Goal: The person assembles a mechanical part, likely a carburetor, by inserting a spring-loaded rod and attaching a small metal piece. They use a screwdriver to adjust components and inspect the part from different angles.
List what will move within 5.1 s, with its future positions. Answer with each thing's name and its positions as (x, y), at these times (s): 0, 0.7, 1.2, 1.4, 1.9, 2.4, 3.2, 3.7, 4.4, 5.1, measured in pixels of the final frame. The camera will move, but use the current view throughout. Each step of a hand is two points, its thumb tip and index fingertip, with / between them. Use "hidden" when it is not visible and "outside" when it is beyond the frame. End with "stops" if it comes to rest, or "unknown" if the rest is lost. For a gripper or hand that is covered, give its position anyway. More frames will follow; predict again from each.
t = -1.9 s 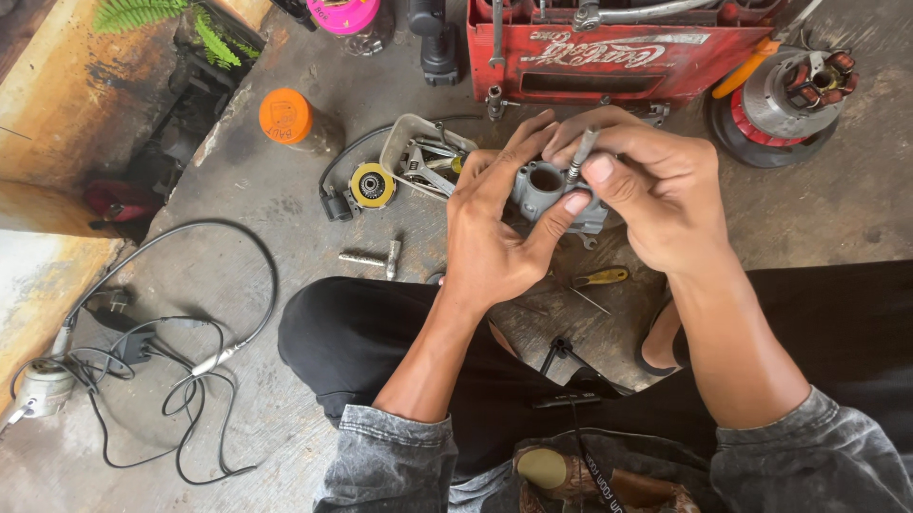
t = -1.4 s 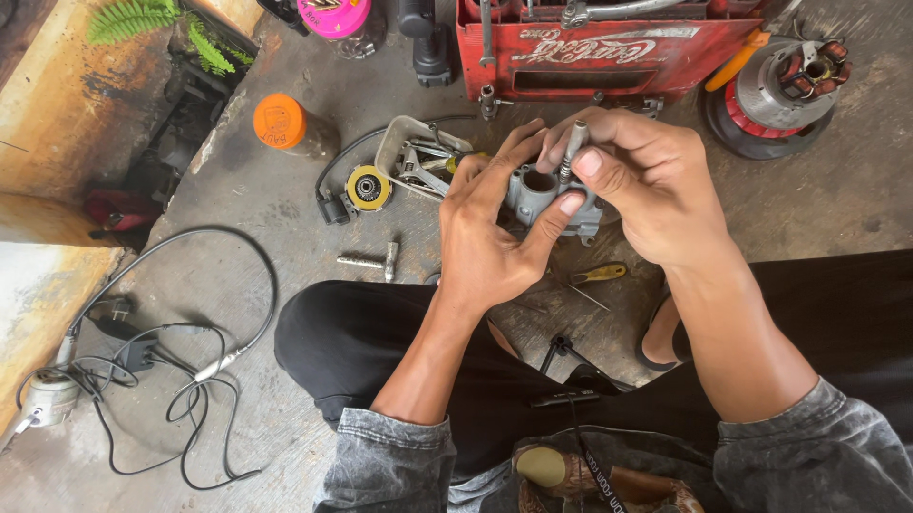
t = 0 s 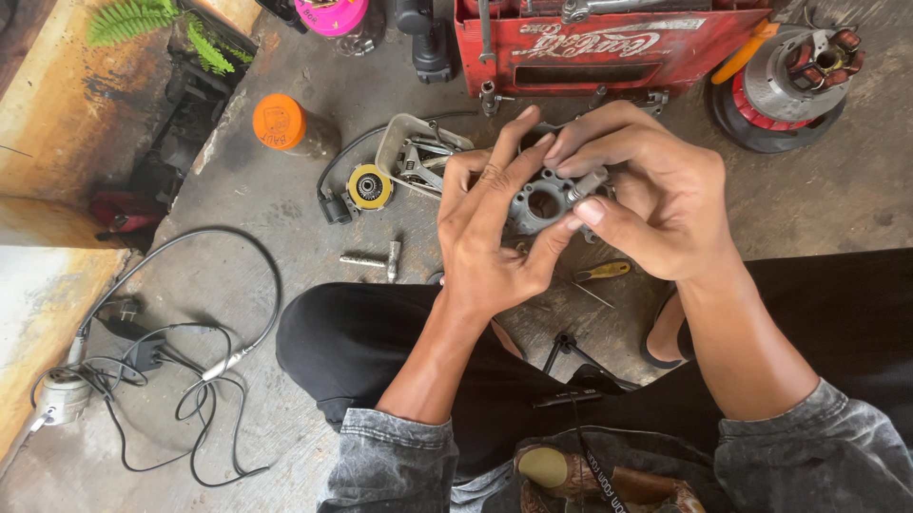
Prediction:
grey metal carburetor body: (553, 200) (575, 209) (603, 217) (608, 218) (609, 205) (606, 213) (534, 144) (477, 186) (513, 214) (488, 206)
spring-loaded metal rod: (586, 185) (593, 264) (607, 288) (605, 292) (588, 288) (608, 298) (506, 142) (453, 186) (493, 202) (465, 201)
left hand: (579, 217)/(548, 148) (584, 258)/(518, 240) (593, 312)/(541, 275) (590, 317)/(564, 272) (592, 274)/(546, 265) (595, 272)/(513, 296) (479, 161)/(513, 124) (421, 198)/(447, 153) (462, 206)/(485, 176) (439, 199)/(472, 178)
right hand: (584, 208)/(571, 178) (605, 266)/(594, 172) (626, 278)/(651, 120) (645, 286)/(671, 108) (627, 260)/(678, 111) (630, 251)/(630, 160) (621, 168)/(645, 112) (727, 104)/(690, 113) (684, 157)/(664, 153) (687, 158)/(673, 153)

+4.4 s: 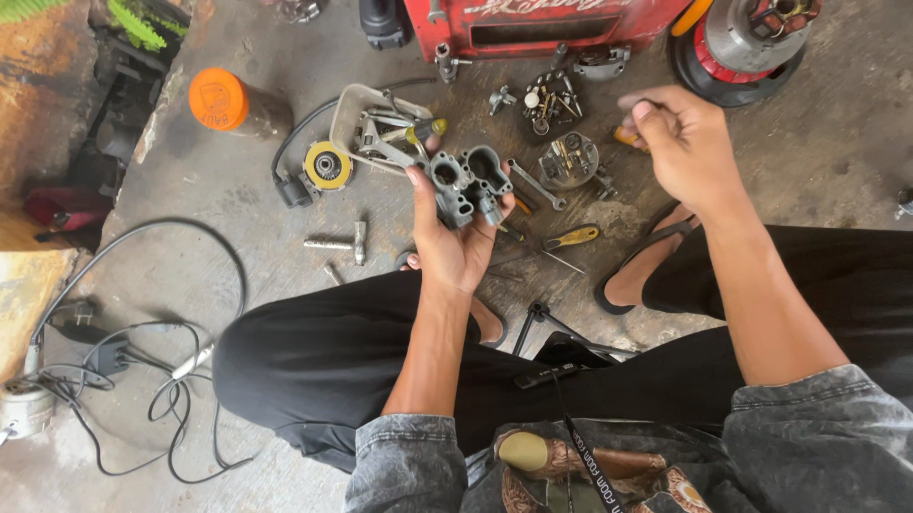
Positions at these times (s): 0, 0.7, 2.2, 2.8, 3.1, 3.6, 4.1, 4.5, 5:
grey metal carburetor body: (468, 185) (443, 179) (445, 159) (463, 158) (463, 163) (461, 162) (465, 162) (477, 168) (476, 176)
spring-loaded metal rod: (447, 174) (419, 175) hidden hidden hidden hidden (446, 165) hidden hidden
small brass jet piece: hidden hidden hidden hidden hidden hidden hidden (522, 144) (485, 174)
left hand: (413, 180)/(437, 147) (390, 174)/(424, 149) (395, 151)/(431, 126) (414, 148)/(448, 124) (414, 153)/(446, 130) (410, 152)/(443, 128) (416, 153)/(450, 129) (430, 154)/(462, 130) (439, 161)/(468, 131)
right hand: (642, 115)/(622, 112) (647, 116)/(634, 112) (578, 117)/(570, 111) (586, 153)/(579, 147) (573, 184)/(568, 167) (575, 182)/(572, 170) (570, 182)/(583, 175) (528, 160)/(535, 145) (492, 184)/(498, 177)

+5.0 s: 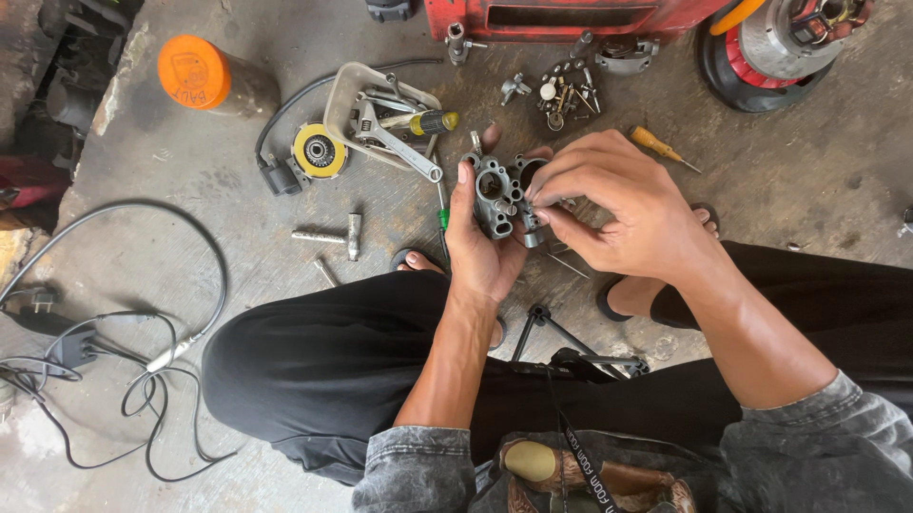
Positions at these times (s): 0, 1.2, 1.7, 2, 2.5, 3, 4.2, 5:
grey metal carburetor body: (505, 194) (513, 187) (527, 191) (530, 198) (542, 214) (541, 219) (548, 219) (550, 220)
yellow-handled screwdriver with grey cap: (655, 143) (651, 139) (669, 118) (735, 64) (772, 200) (693, 236) (653, 263) (650, 264)
left hand: (465, 176)/(497, 140) (463, 171)/(497, 136) (479, 173)/(511, 139) (481, 178)/(519, 149) (491, 193)/(533, 160) (492, 197)/(532, 165) (496, 198)/(537, 162) (502, 198)/(542, 165)
right hand: (533, 215)/(542, 210) (654, 158)/(668, 139) (672, 148)/(687, 133) (706, 106)/(722, 77) (705, 217)/(724, 179) (648, 254)/(668, 216) (596, 287)/(657, 240) (602, 288)/(655, 238)

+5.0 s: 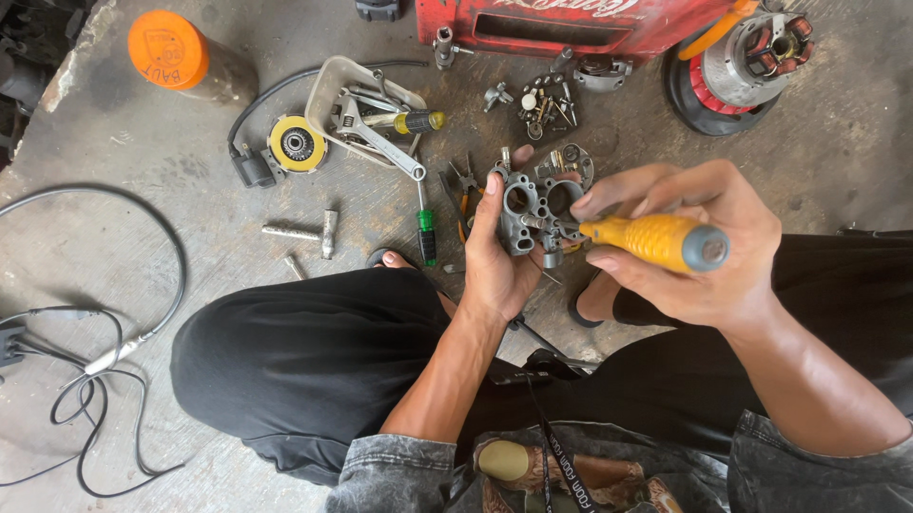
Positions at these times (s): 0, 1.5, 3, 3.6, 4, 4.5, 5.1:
yellow-handled screwdriver with grey cap: (651, 238) (652, 239) (654, 229) (640, 234) (645, 242) (652, 221) (690, 265)
left hand: (493, 188)/(532, 159) (491, 188)/(530, 160) (493, 188)/(532, 162) (494, 187)/(532, 161) (493, 185)/(532, 162) (496, 186)/(532, 162) (511, 190)/(552, 173)
right hand: (596, 269)/(651, 218) (598, 264)/(652, 216) (597, 259)/(635, 205) (601, 262)/(632, 214) (595, 269)/(642, 217) (598, 238)/(594, 220) (655, 288)/(627, 287)

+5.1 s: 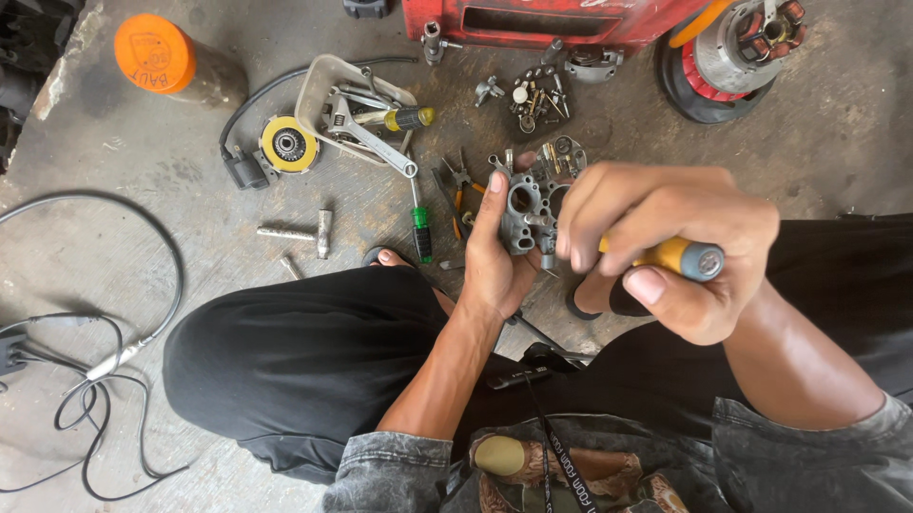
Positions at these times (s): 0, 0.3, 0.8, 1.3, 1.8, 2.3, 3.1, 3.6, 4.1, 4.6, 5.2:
grey metal carburetor body: (534, 212) (535, 215) (535, 213) (536, 215) (528, 216) (527, 217) (415, 182) (136, 124) (139, 65) (161, 58) (143, 48)
yellow-handled screwdriver with grey cap: (668, 255) (661, 246) (694, 231) (672, 274) (642, 264) (639, 266) (537, 197) (234, 113) (196, 69) (220, 68) (195, 57)
left hand: (498, 185)/(538, 166) (487, 185)/(532, 175) (486, 186)/(523, 180) (486, 185)/(532, 174) (483, 195)/(509, 189) (482, 196)/(509, 190) (395, 185)/(345, 145) (51, 85)/(54, 175) (89, 62)/(152, 82) (89, 56)/(109, 71) (216, 78)/(95, 28)
right hand: (632, 279)/(607, 279) (622, 263)/(605, 267) (666, 222)/(636, 251) (664, 294)/(619, 295) (691, 239)/(648, 251) (683, 243)/(643, 254) (466, 230)/(460, 145) (213, 185)/(138, 52) (189, 92)/(164, 42) (211, 101)/(195, 29) (176, 83)/(150, 21)

